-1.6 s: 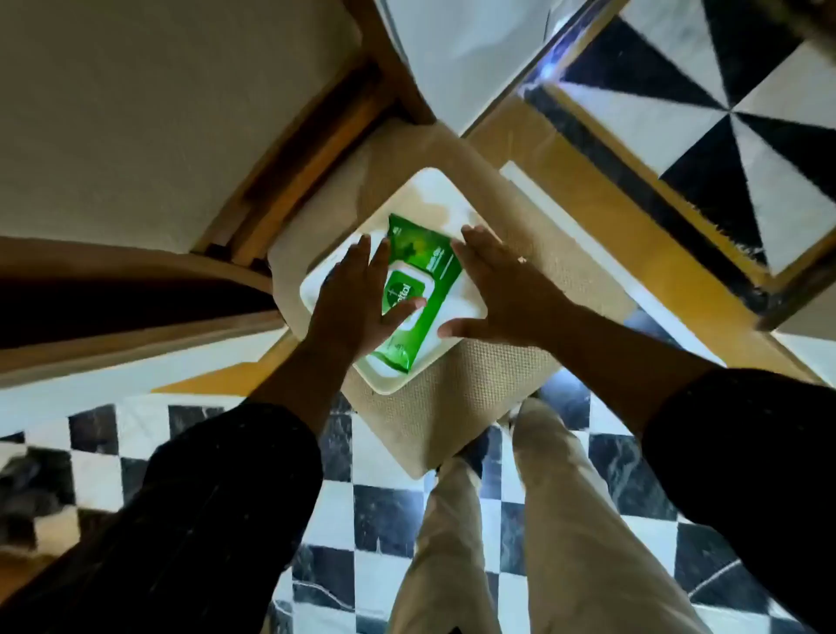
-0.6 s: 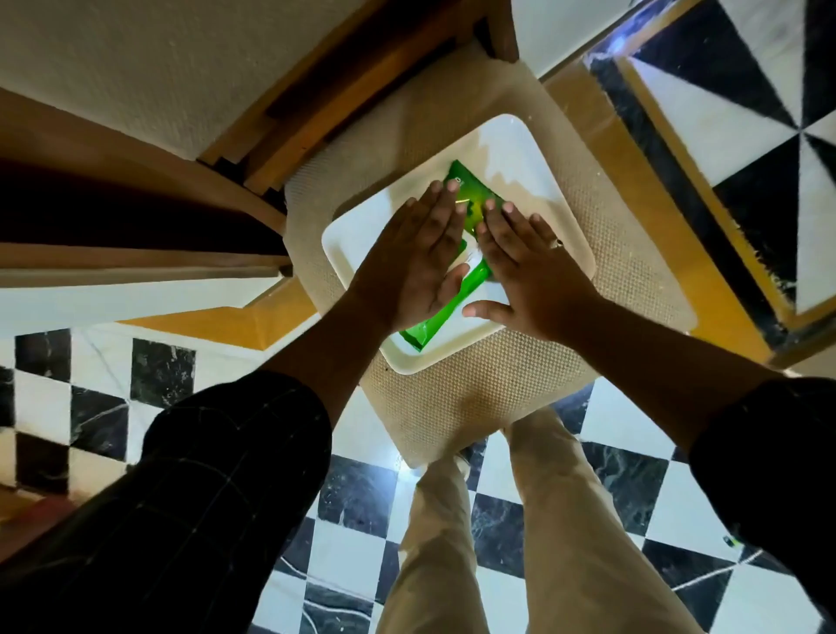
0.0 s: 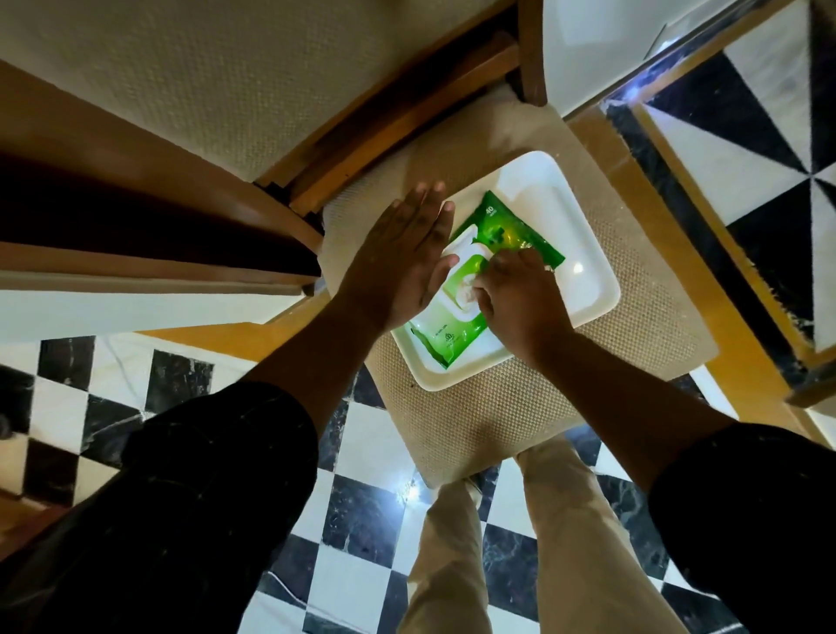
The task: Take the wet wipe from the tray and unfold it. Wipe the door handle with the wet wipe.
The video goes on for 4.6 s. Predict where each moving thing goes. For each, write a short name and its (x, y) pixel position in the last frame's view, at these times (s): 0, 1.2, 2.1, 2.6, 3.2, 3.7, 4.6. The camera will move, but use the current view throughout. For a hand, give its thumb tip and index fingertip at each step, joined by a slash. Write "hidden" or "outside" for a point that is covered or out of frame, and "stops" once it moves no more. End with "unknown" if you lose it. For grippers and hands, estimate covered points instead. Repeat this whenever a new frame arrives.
left hand: (453, 255)/(443, 203) (531, 280)/(516, 284) unknown
right hand: (483, 288)/(492, 286) (603, 287)/(600, 285) unknown

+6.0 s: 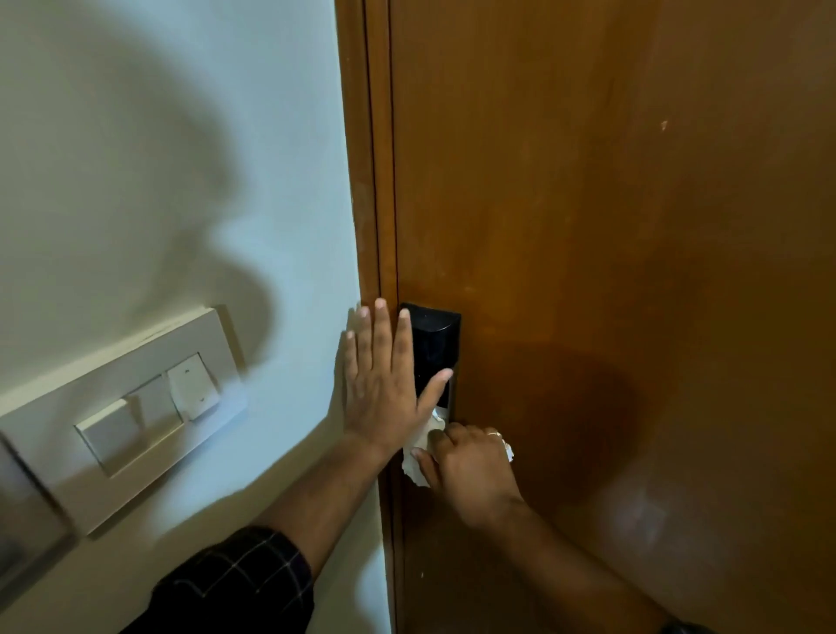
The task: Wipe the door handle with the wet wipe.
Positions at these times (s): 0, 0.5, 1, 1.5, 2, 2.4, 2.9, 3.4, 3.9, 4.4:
white wet wipe: (438, 457) (452, 435) (455, 442) (458, 443) (464, 453) (457, 440) (462, 451) (478, 457) (514, 414) (461, 453)
left hand: (444, 367)/(397, 311) (505, 308)/(451, 222) (512, 314)/(455, 219) (518, 263)/(472, 182) stops
right hand: (417, 450)/(437, 450) (402, 413)/(422, 427) (406, 436)/(429, 448) (427, 453)/(439, 454) (407, 406)/(421, 431) (427, 453)/(444, 458) (403, 422)/(425, 435) (491, 472)/(476, 447) (508, 396)/(500, 387) (450, 473)/(469, 466)

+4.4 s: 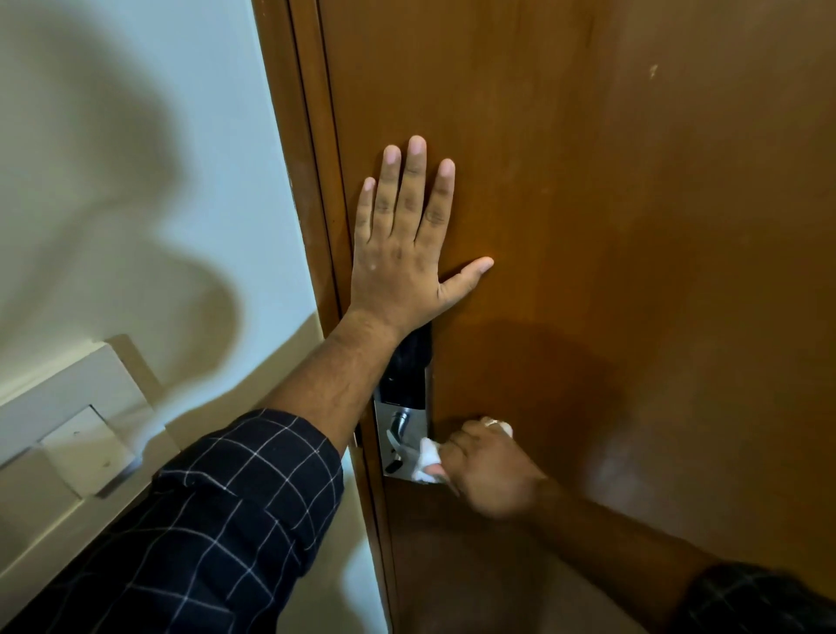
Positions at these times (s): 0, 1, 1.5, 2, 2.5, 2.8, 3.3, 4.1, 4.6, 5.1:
white wet wipe: (444, 456) (396, 429) (462, 473) (484, 467) (480, 505) (449, 457) (396, 432) (480, 468) (540, 487) (567, 597)
left hand: (484, 244)/(437, 157) (481, 244)/(435, 157) (484, 246)/(439, 157) (483, 246)/(436, 160) (484, 246)/(437, 159) (485, 248)/(438, 161) (484, 246)/(437, 160) (481, 249)/(438, 163) (479, 252)/(435, 170) (591, 610)/(525, 538)
right hand: (435, 480)/(454, 469) (373, 436)/(403, 415) (473, 473)/(465, 452) (500, 460)/(483, 452) (501, 498)/(485, 479) (453, 480)/(457, 452) (400, 442)/(402, 418) (491, 454)/(470, 451) (559, 474)/(547, 468) (584, 585)/(568, 559)

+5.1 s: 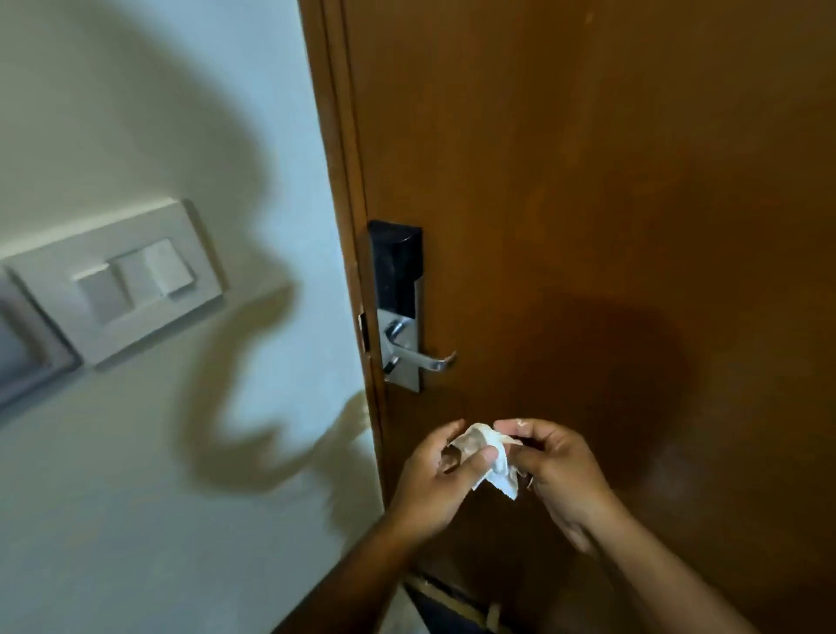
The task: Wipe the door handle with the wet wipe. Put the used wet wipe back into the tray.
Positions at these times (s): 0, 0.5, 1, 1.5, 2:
white wet wipe: (489, 457) outside outside hidden outside
left hand: (495, 456)/(471, 422) outside outside unknown
right hand: (505, 454)/(494, 431) outside outside unknown

